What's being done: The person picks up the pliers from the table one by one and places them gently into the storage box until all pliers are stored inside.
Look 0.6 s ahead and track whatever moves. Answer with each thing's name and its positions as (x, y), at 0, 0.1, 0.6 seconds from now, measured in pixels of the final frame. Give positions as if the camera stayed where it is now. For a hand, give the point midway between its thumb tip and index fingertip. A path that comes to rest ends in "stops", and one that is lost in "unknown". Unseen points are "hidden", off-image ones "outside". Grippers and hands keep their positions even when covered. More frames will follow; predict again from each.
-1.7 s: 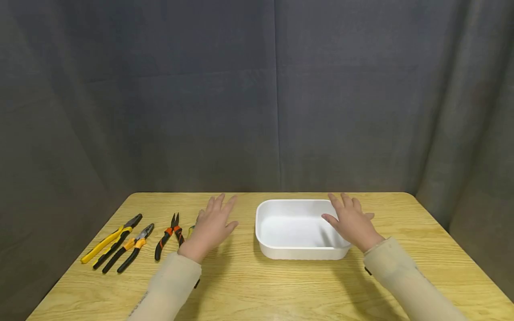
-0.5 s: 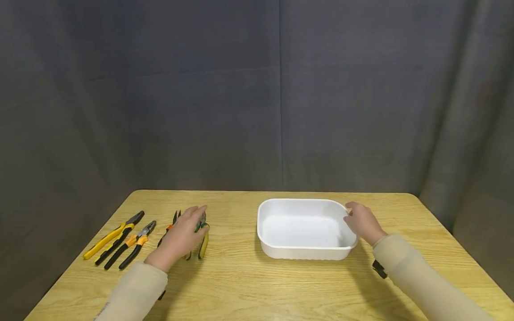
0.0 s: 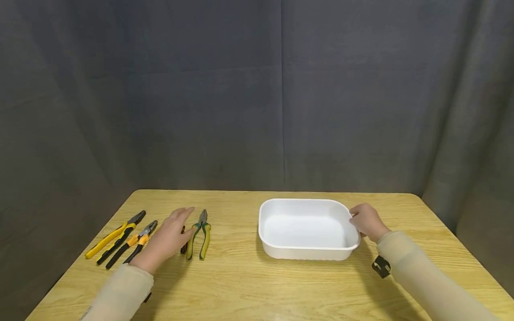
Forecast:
left hand: (199, 215) (197, 215) (187, 216)

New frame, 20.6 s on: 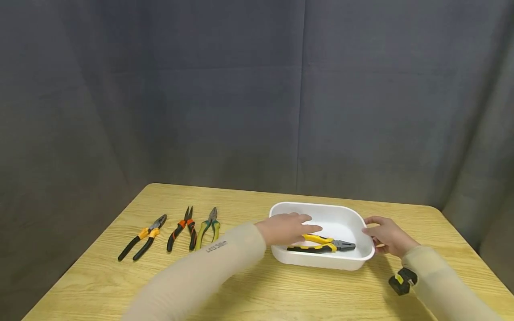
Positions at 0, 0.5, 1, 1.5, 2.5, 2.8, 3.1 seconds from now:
left hand: (310, 232) (290, 220) (271, 218) (255, 218) (223, 217) (210, 214) (201, 216)

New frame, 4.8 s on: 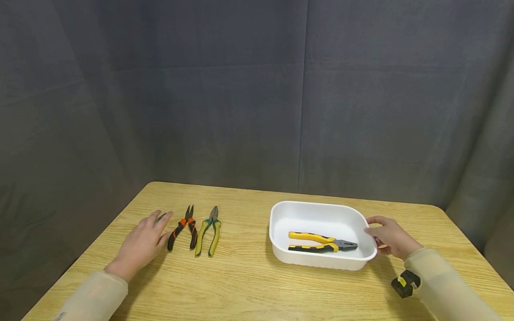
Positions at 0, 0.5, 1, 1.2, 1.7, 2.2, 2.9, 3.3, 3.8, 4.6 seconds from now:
orange and black combination pliers: (126, 249) (126, 249) (126, 249) (126, 249) (151, 232) (150, 232) (151, 230) (151, 224) (155, 219) (168, 216)
left hand: (177, 220) (172, 221) (172, 224) (171, 225) (168, 230) (165, 230) (167, 228) (167, 224) (171, 220) (182, 217)

